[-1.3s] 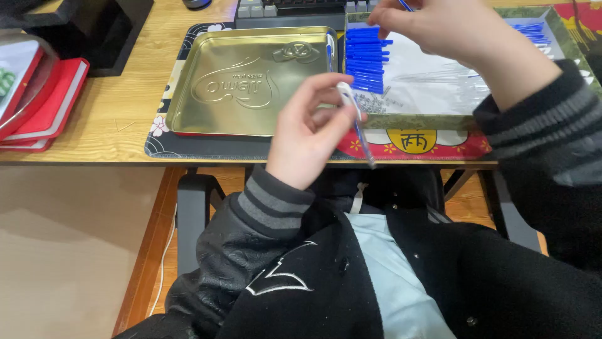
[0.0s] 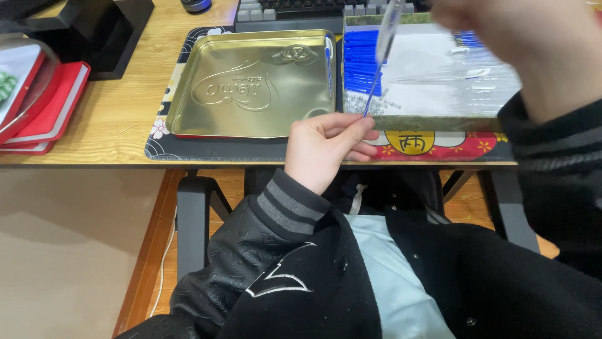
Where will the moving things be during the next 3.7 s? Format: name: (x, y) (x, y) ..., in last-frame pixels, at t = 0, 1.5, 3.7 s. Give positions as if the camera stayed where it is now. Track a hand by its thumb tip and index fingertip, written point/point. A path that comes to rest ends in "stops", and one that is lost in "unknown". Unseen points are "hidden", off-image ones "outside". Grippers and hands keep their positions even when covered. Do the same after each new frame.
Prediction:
clear pen barrel with white clip: (388, 28) (358, 88) hidden
thin blue ink refill: (373, 87) (454, 149) hidden
left hand: (373, 121)/(373, 120) (408, 186)/(407, 189) (366, 129)/(374, 108)
right hand: (379, 16)/(375, 11) (363, 110)/(359, 112) (501, 17)/(502, 20)

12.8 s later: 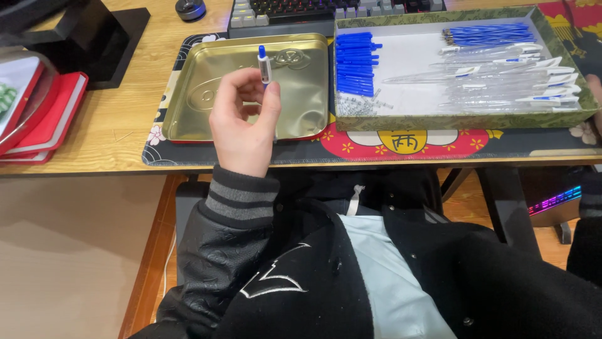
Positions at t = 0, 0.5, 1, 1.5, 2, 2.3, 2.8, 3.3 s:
clear pen barrel with white clip: (269, 94) (272, 90) (351, 124) (350, 121) (359, 134) (360, 138) (375, 162) (383, 166)
thin blue ink refill: hidden hidden hidden (415, 126) (422, 114) (470, 79) (471, 91) hidden
blue pen plunger: (262, 53) (274, 51) (319, 78) (313, 85) (341, 97) (355, 97) (403, 119) (385, 26)
left hand: (273, 86)/(264, 76) (282, 89)/(272, 63) (347, 119)/(345, 90) (346, 112)/(342, 92) (363, 130)/(356, 105) (371, 136)/(362, 111) (392, 158)/(390, 137) (392, 161)/(398, 145)

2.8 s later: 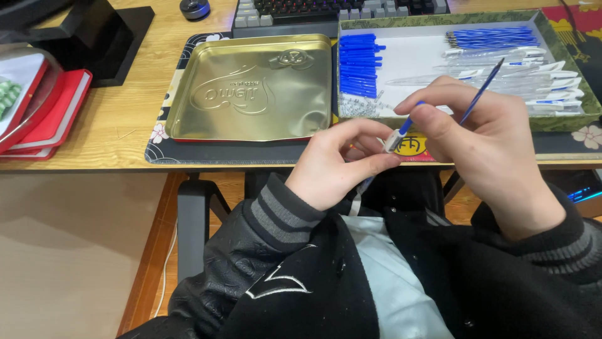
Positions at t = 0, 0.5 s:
blue pen plunger: (408, 122) (391, 29)
right hand: (414, 106)/(402, 113) (404, 31)/(397, 34)

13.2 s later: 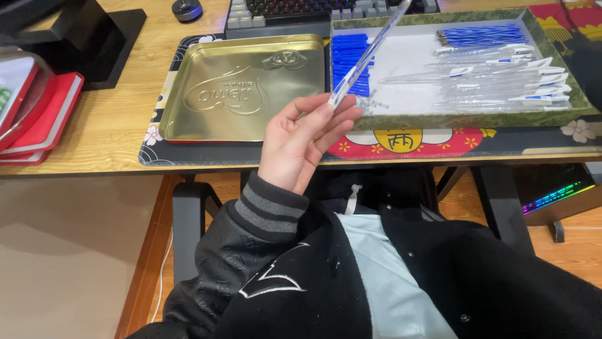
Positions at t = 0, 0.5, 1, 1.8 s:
thin blue ink refill: hidden hidden (387, 80) (416, 124)
left hand: (327, 110)/(331, 102) (362, 134)/(363, 121) (370, 140)/(376, 119) (388, 171)/(397, 154)

